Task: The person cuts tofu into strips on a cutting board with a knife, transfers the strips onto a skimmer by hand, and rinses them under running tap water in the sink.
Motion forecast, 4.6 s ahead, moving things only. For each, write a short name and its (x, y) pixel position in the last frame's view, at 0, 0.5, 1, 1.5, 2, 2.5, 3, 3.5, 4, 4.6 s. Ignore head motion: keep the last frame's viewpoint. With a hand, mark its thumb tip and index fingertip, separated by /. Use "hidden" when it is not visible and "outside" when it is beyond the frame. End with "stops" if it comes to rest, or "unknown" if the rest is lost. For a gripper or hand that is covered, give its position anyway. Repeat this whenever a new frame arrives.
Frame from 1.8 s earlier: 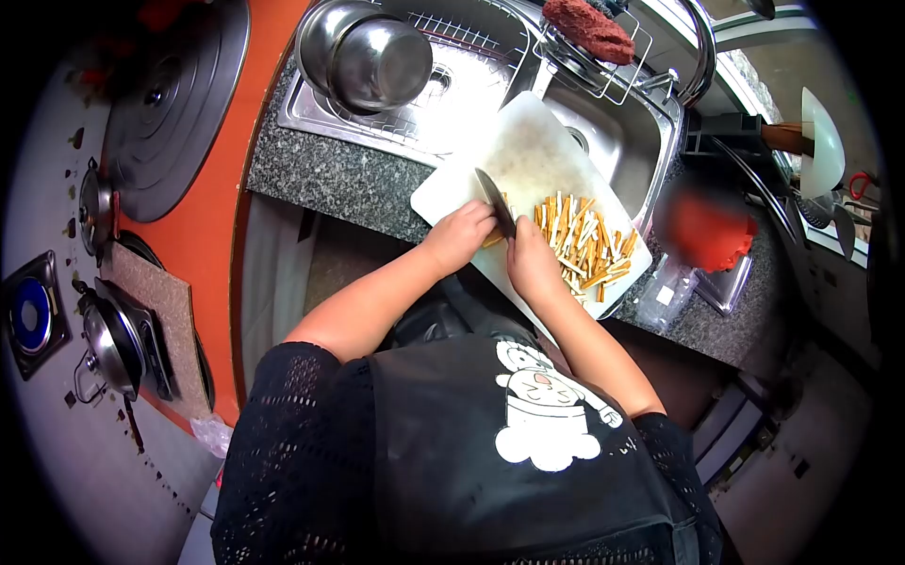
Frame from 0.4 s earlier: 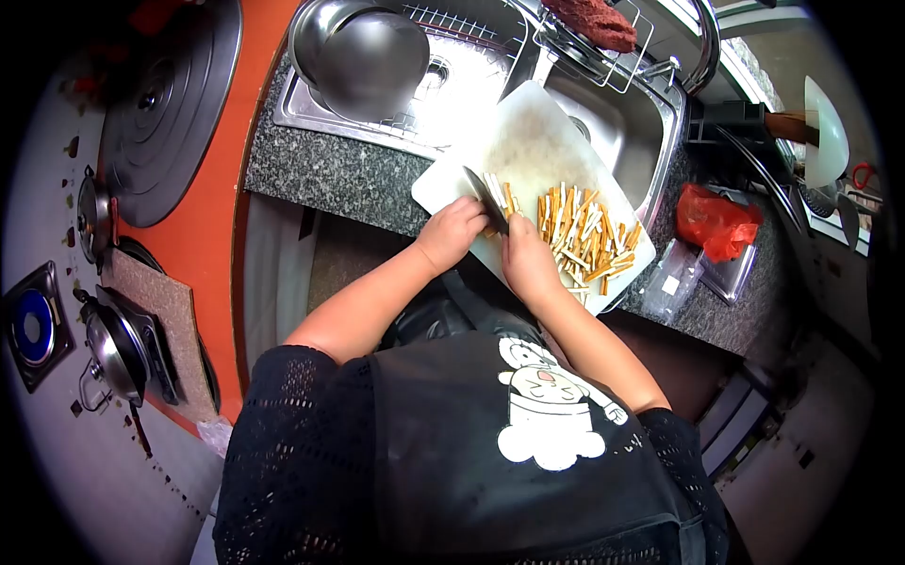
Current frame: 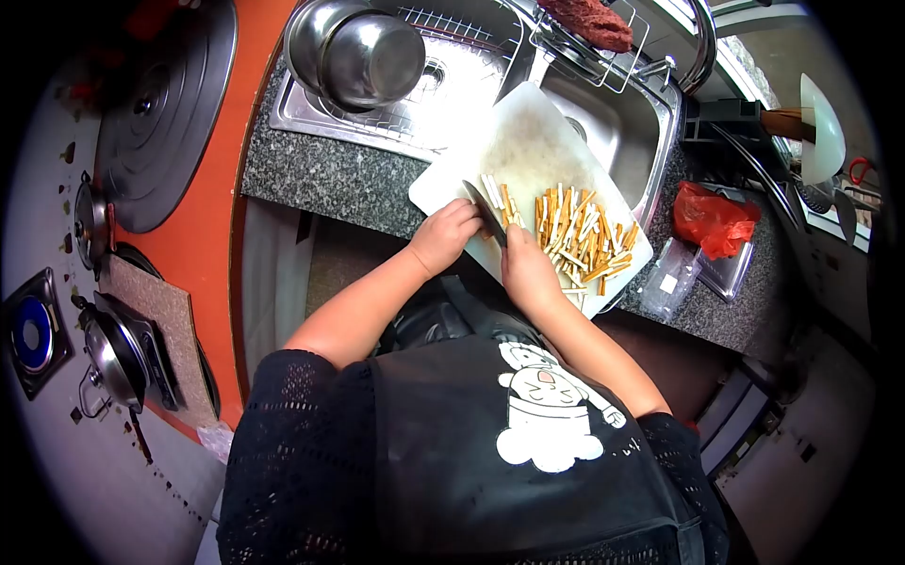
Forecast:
cleaver knife: (488, 216) (510, 211) (502, 220) (504, 225) (499, 202) (515, 218) (577, 259) (589, 302) (651, 300) (582, 207)
pile of tofu strips: (581, 236) (581, 236) (581, 236) (581, 236) (581, 236) (585, 239) (597, 245) (624, 265) (604, 243) (604, 243)
left hand: (470, 232)/(482, 222) (480, 226)/(490, 218) (482, 231)/(494, 224) (479, 229)/(489, 222) (480, 228)/(492, 219) (445, 198)/(456, 180) (526, 194)/(538, 177) (581, 263)/(578, 254) (483, 191)/(488, 163) (441, 221)/(426, 196)
right hand: (508, 251)/(510, 239) (522, 244)/(532, 236) (521, 250)/(525, 244) (522, 260)/(531, 255) (512, 234)/(520, 228) (525, 253)/(534, 243) (587, 306)/(593, 297) (593, 329)/(596, 323) (649, 332)/(653, 326) (586, 259)/(595, 232)

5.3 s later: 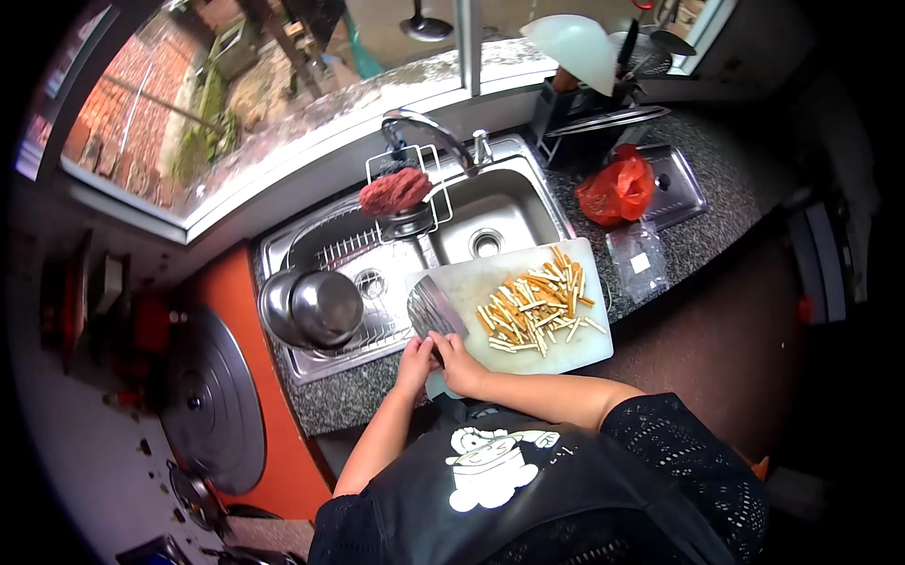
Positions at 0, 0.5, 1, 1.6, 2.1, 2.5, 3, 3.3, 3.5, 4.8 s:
cleaver knife: (436, 316) (446, 290) (481, 240) (467, 233) (500, 218) (510, 251) (603, 257) (465, 296) (442, 319) (448, 330)
left hand: (429, 338)/(434, 342) (445, 309)/(435, 302) (419, 215)/(421, 190) (411, 217)/(408, 196) (415, 225)/(412, 210) (429, 243)/(412, 224) (417, 353)/(406, 336) (479, 327)/(475, 323) (462, 336)/(459, 331) (464, 412)/(444, 406)
right hand: (447, 368)/(432, 335) (466, 341)/(472, 315) (512, 274)/(512, 263) (493, 252)/(495, 245) (518, 209)/(508, 217) (540, 267)/(537, 256) (623, 296)/(626, 272) (508, 337)/(505, 312) (482, 364)/(474, 341) (663, 13)/(670, 21)

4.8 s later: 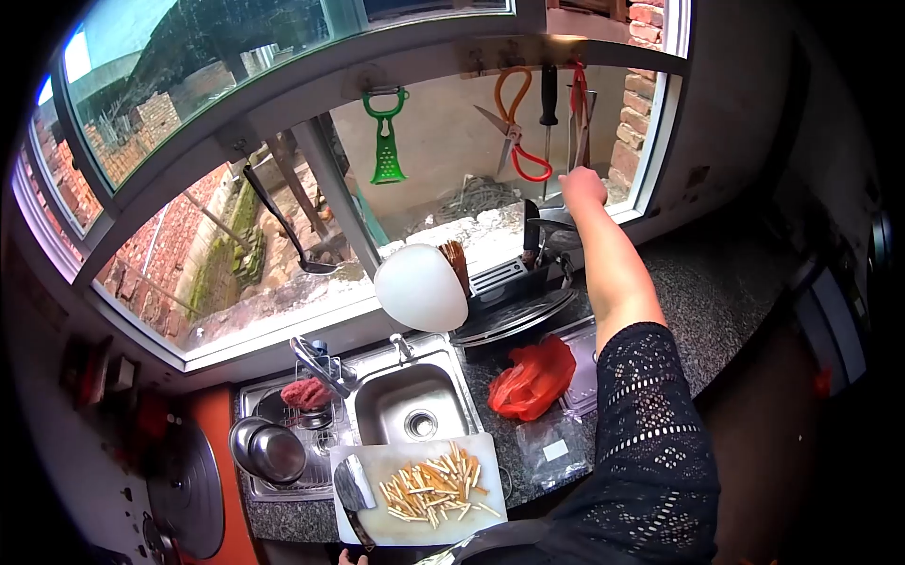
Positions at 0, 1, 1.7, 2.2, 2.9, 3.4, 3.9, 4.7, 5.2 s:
long-handled metal skimmer: (566, 233) (584, 246) (627, 423) (412, 537) (382, 561) (391, 556) (405, 552) (420, 539) (384, 557)
left hand: (363, 554)/(349, 545) (421, 548)/(430, 542) (419, 543)/(433, 545) outside outside outside outside outside outside
right hand: (561, 177)/(575, 182) (591, 192)/(600, 195) (619, 428)/(597, 429) outside (478, 509)/(477, 500) (463, 505)/(463, 494) (466, 509)/(471, 497) (430, 513)/(437, 484) (420, 482)/(445, 442)

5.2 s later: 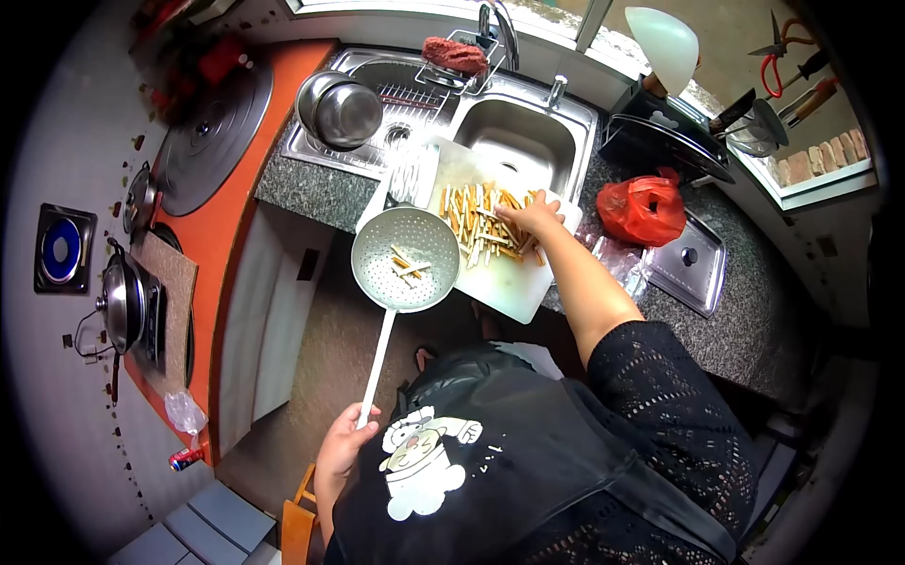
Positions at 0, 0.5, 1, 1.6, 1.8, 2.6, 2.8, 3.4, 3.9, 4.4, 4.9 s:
long-handled metal skimmer: (404, 260) (422, 254) (435, 248) (430, 247) (430, 248) (461, 243) (429, 246) (373, 255) (388, 264) (397, 262) (405, 259)
pile of tofu strips: (486, 222) (486, 222) (489, 215) (487, 216) (496, 218) (501, 218) (501, 218) (501, 218) (457, 222) (461, 221) (469, 218)
left hand: (378, 425)/(378, 414) (387, 411)/(388, 401) (391, 402)/(391, 392) (388, 400)/(388, 390) (388, 401)/(388, 391) (403, 392)/(405, 381) (388, 402)/(389, 390) (366, 415)/(366, 404) (381, 421)/(382, 412) (385, 417)/(386, 407) (390, 412)/(390, 401)
right hand: (496, 210)/(541, 195) (499, 228)/(523, 196) (498, 231)/(518, 198) (512, 230)/(521, 199) (534, 224)/(539, 196) (507, 198)/(512, 180) (554, 209)/(549, 190) (519, 203)/(545, 208) (463, 224)/(505, 197) (474, 229)/(505, 195) (498, 217)/(507, 195)

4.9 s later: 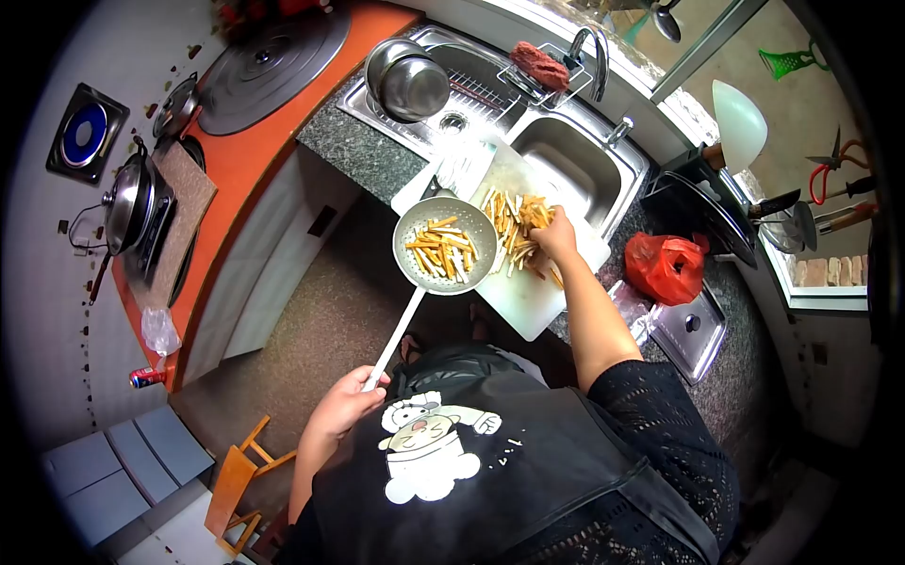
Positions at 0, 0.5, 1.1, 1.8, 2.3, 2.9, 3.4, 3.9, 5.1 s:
long-handled metal skimmer: (444, 246) (497, 236) (429, 226) (396, 246) (420, 240) (477, 223) (455, 212) (389, 229) (409, 237)
pile of tofu strips: (519, 226) (509, 234) (428, 227) (391, 247) (405, 241) (469, 217) (450, 210) (390, 224) (409, 232)
left hand: (385, 392)/(388, 381) (414, 373)/(418, 363) (367, 382)/(370, 371) (358, 403)/(359, 392) (372, 391)/(375, 380) (403, 368)/(406, 357) (387, 378)/(390, 368) (356, 394)/(357, 384) (372, 398)/(373, 389)
right hand: (535, 233)/(549, 214) (514, 232)/(526, 203) (552, 284)/(563, 272) (469, 208)/(518, 189) (507, 222)/(519, 199) (476, 218)/(493, 183) (543, 249)/(562, 225) (494, 233)/(520, 201) (521, 267)/(496, 207)

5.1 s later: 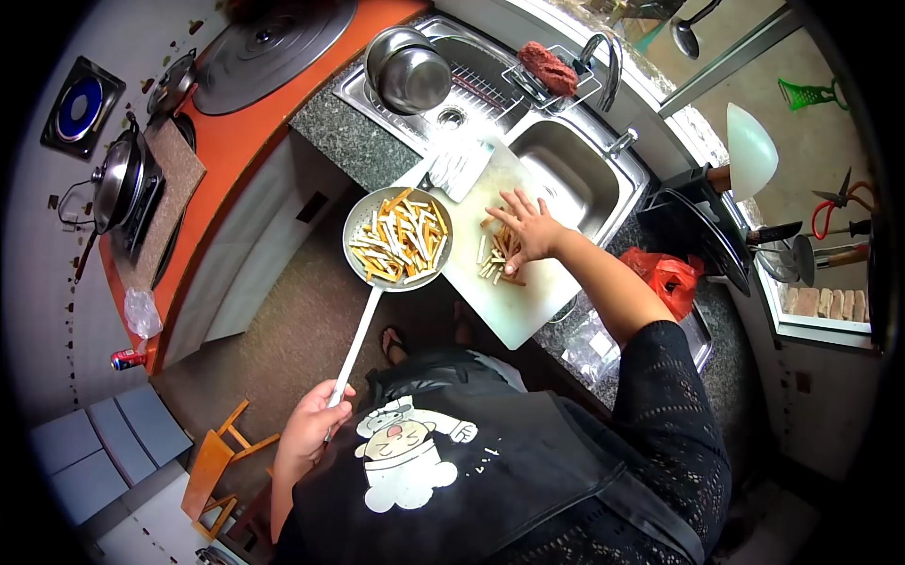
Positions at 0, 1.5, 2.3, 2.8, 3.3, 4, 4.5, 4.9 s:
long-handled metal skimmer: (397, 240) (488, 240) (482, 232) (465, 223) (512, 214) (555, 153) (545, 142) (558, 146)
pile of tofu strips: (397, 240) (475, 241) (482, 232) (465, 223) (512, 214) (555, 154) (545, 143) (548, 145)
left hand: (350, 405)/(352, 395) (402, 378)/(405, 369) (387, 386)/(391, 375) (386, 383)/(388, 371) (426, 353)/(428, 344) (466, 258)/(465, 253) (439, 213)/(443, 210) (457, 205)/(459, 204)
right hand: (511, 275)/(490, 211) (512, 260)/(499, 233) (560, 252)/(570, 275) (543, 251)/(562, 240) (568, 244)/(574, 238) (559, 213)/(557, 216) (555, 214)/(557, 213) (529, 89)/(535, 75)

